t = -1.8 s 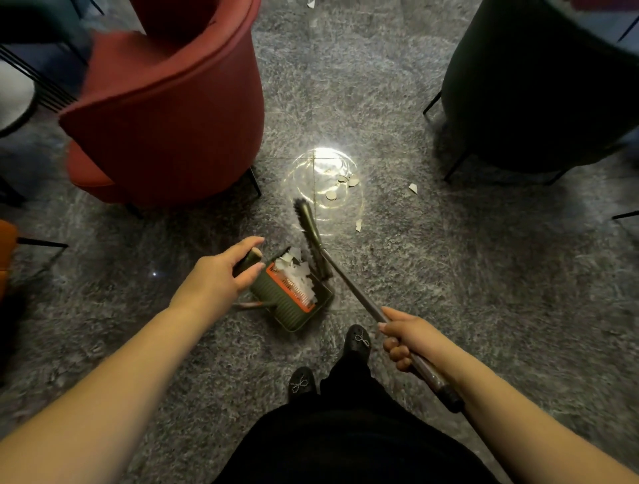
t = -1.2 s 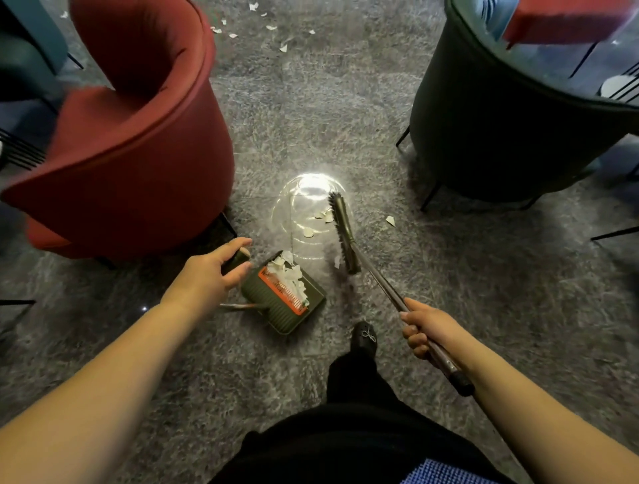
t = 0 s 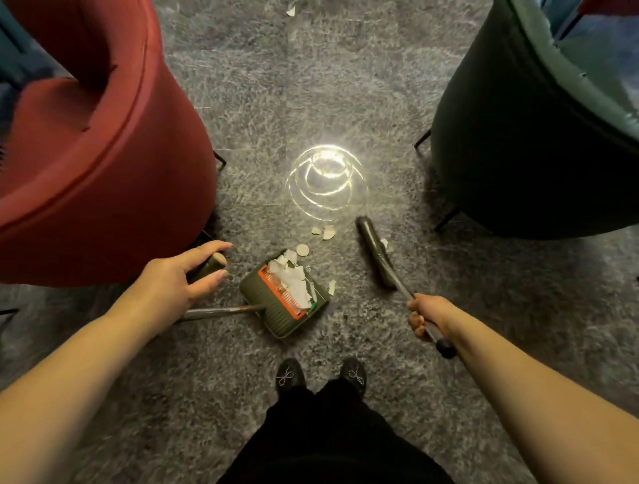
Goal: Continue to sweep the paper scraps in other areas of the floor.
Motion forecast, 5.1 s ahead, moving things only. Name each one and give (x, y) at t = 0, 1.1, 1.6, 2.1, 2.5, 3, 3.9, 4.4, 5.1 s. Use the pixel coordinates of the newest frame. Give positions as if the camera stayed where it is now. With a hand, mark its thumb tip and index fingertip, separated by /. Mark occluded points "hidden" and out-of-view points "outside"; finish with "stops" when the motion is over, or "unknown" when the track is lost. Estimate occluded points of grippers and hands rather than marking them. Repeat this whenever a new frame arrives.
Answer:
broom with metal handle: (385, 265) (369, 234) (329, 248) (328, 220) (303, 233) (306, 281) (263, 347) (261, 338) (268, 331)
green dustpan with orange comb: (284, 295) (254, 281) (260, 276) (245, 283) (233, 299) (229, 320) (198, 400) (193, 413) (174, 406)
pile of white paper scraps: (293, 281) (262, 267) (268, 262) (252, 270) (239, 284) (233, 303) (208, 384) (203, 394) (185, 387)
left hand: (225, 274)/(235, 247) (216, 259)/(218, 232) (220, 255)/(222, 226) (188, 277)/(190, 249) (189, 292)/(184, 258) (177, 309)/(180, 279) (164, 359)/(163, 330) (147, 371)/(152, 340) (123, 358)/(124, 324)
right hand: (415, 307)/(408, 306) (395, 286)/(398, 270) (366, 302)/(362, 289) (370, 260)/(363, 248) (345, 259)/(334, 256) (366, 317)/(350, 305) (321, 388)/(309, 379) (331, 404)/(327, 372) (309, 371)/(302, 363)

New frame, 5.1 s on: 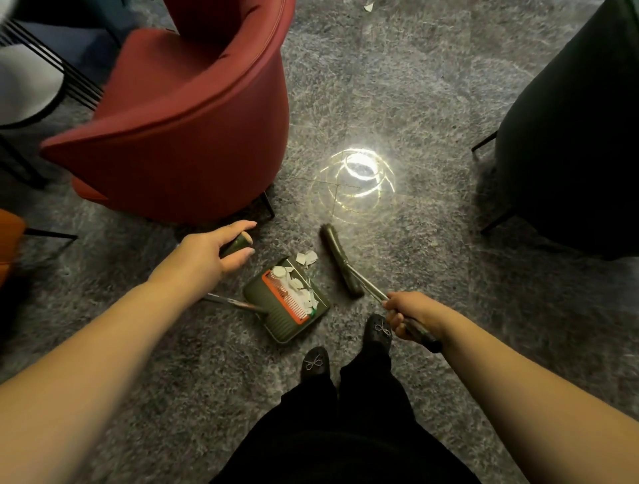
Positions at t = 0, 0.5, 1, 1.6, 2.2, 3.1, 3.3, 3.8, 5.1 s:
broom with metal handle: (350, 269) (323, 298) (341, 265) (444, 142) (484, 14) outside outside outside outside
green dustpan with orange comb: (285, 300) (276, 305) (297, 276) (409, 127) outside outside outside outside outside
pile of white paper scraps: (296, 286) (284, 291) (306, 262) (419, 112) outside outside outside outside outside
left hand: (250, 249)/(254, 220) (243, 261)/(249, 228) (249, 250)/(260, 221) (365, 106)/(369, 68) outside outside outside outside outside
right hand: (388, 310)/(378, 304) (371, 339)/(360, 324) (401, 335)/(393, 311) (485, 211)/(479, 196) (513, 67)/(511, 66) outside outside outside outside

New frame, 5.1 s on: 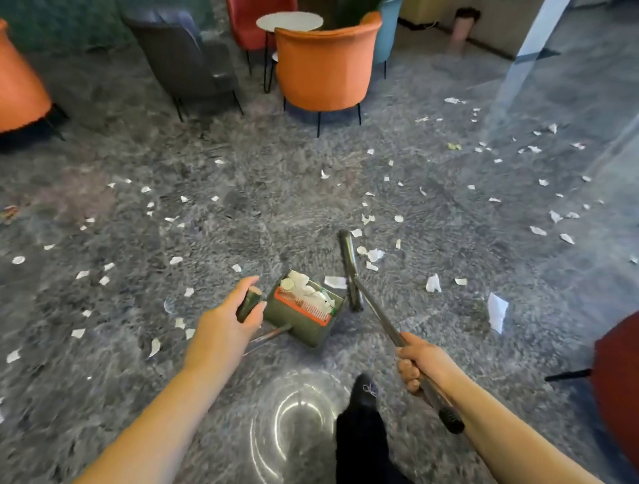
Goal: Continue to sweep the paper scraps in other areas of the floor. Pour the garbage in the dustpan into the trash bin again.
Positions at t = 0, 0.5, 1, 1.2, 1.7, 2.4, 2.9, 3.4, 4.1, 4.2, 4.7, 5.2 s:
broom with metal handle: (357, 281) (386, 176) (389, 111) (396, 94) (420, 59) (435, 25) (455, 11) outside outside outside outside outside
green dustpan with orange comb: (303, 309) (347, 167) (354, 94) (365, 77) (397, 41) (416, 12) outside outside outside outside outside outside
pile of white paper scraps: (307, 292) (350, 157) (358, 88) (369, 72) (400, 37) (419, 9) outside outside outside outside outside outside
left hand: (261, 304)/(257, 278) (318, 165)/(316, 148) (336, 90)/(337, 77) (348, 73)/(349, 63) (381, 34)/(381, 28) (406, 8)/(406, 3) outside outside outside outside outside outside
right hand: (398, 357)/(390, 337) (412, 219)/(409, 209) (403, 143)/(403, 132) (407, 122)/(409, 112) (429, 76)/(429, 72) (440, 38)/(441, 35) (462, 17)/(461, 21) (467, 1)/outside outside outside outside outside

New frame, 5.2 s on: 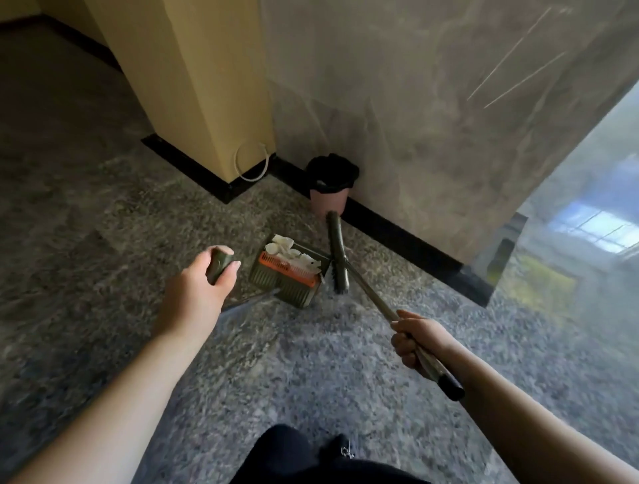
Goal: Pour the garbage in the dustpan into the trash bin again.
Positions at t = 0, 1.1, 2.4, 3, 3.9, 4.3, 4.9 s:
broom with metal handle: (347, 264) (358, 94) (399, 94) (411, 94) (415, 94) stops
green dustpan with orange comb: (289, 271) (328, 81) (394, 67) (407, 69) stops
pile of white paper scraps: (292, 255) (335, 76) (401, 68) (414, 71) (415, 73) (413, 72) (330, 175)
left hand: (234, 262)/(228, 254) (308, 46)/(300, 50) (408, 39)/(398, 35) (427, 47)/(424, 39) (423, 42)/(421, 36) (424, 42)/(420, 34) (434, 44)/(430, 35)
right hand: (393, 328)/(388, 311) (389, 132)/(384, 126) (429, 125)/(424, 125) (434, 129)/(427, 125) (441, 125)/(433, 121) stops

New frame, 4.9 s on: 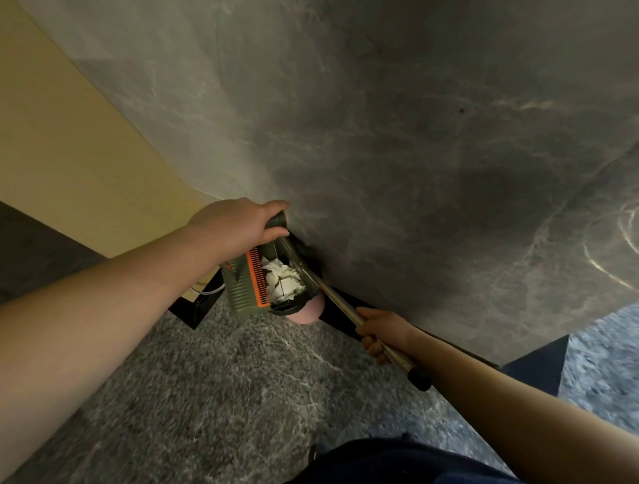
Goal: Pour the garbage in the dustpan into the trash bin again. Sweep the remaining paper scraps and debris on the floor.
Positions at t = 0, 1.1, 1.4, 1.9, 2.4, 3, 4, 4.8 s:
broom with metal handle: (310, 274) (304, 276) (285, 276) (246, 299) (177, 421) outside (194, 477) outside
green dustpan with orange comb: (255, 281) (245, 275) (223, 294) (162, 360) outside outside outside outside
left hand: (289, 225)/(287, 194) (268, 217)/(263, 187) (219, 225)/(209, 193) (105, 304)/(90, 275) outside outside outside outside
right hand: (359, 331)/(354, 307) (352, 329)/(346, 308) (343, 333)/(332, 313) (313, 356)/(304, 329) (262, 482)/(246, 452) outside (245, 480)/(241, 482) outside

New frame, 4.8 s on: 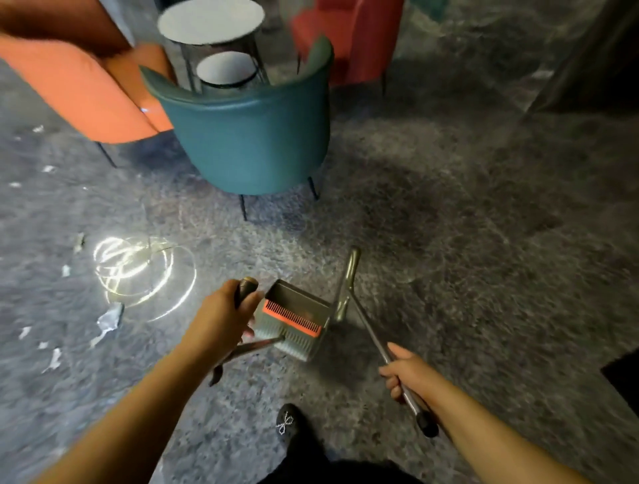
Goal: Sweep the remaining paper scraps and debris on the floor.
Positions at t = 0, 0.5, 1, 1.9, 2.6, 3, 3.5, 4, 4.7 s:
broom with metal handle: (352, 295) (219, 272) (129, 241) (25, 227) outside outside outside outside outside
green dustpan with orange comb: (293, 320) (140, 318) (63, 287) outside outside outside outside outside outside
left hand: (260, 291)/(251, 295) (104, 295)/(95, 284) (1, 280)/outside outside outside outside outside outside outside
right hand: (384, 372)/(388, 342) (267, 319)/(271, 297) (188, 257)/(186, 249) (79, 224)/(86, 226) (33, 232)/(42, 234) (23, 264)/(16, 268) outside outside outside

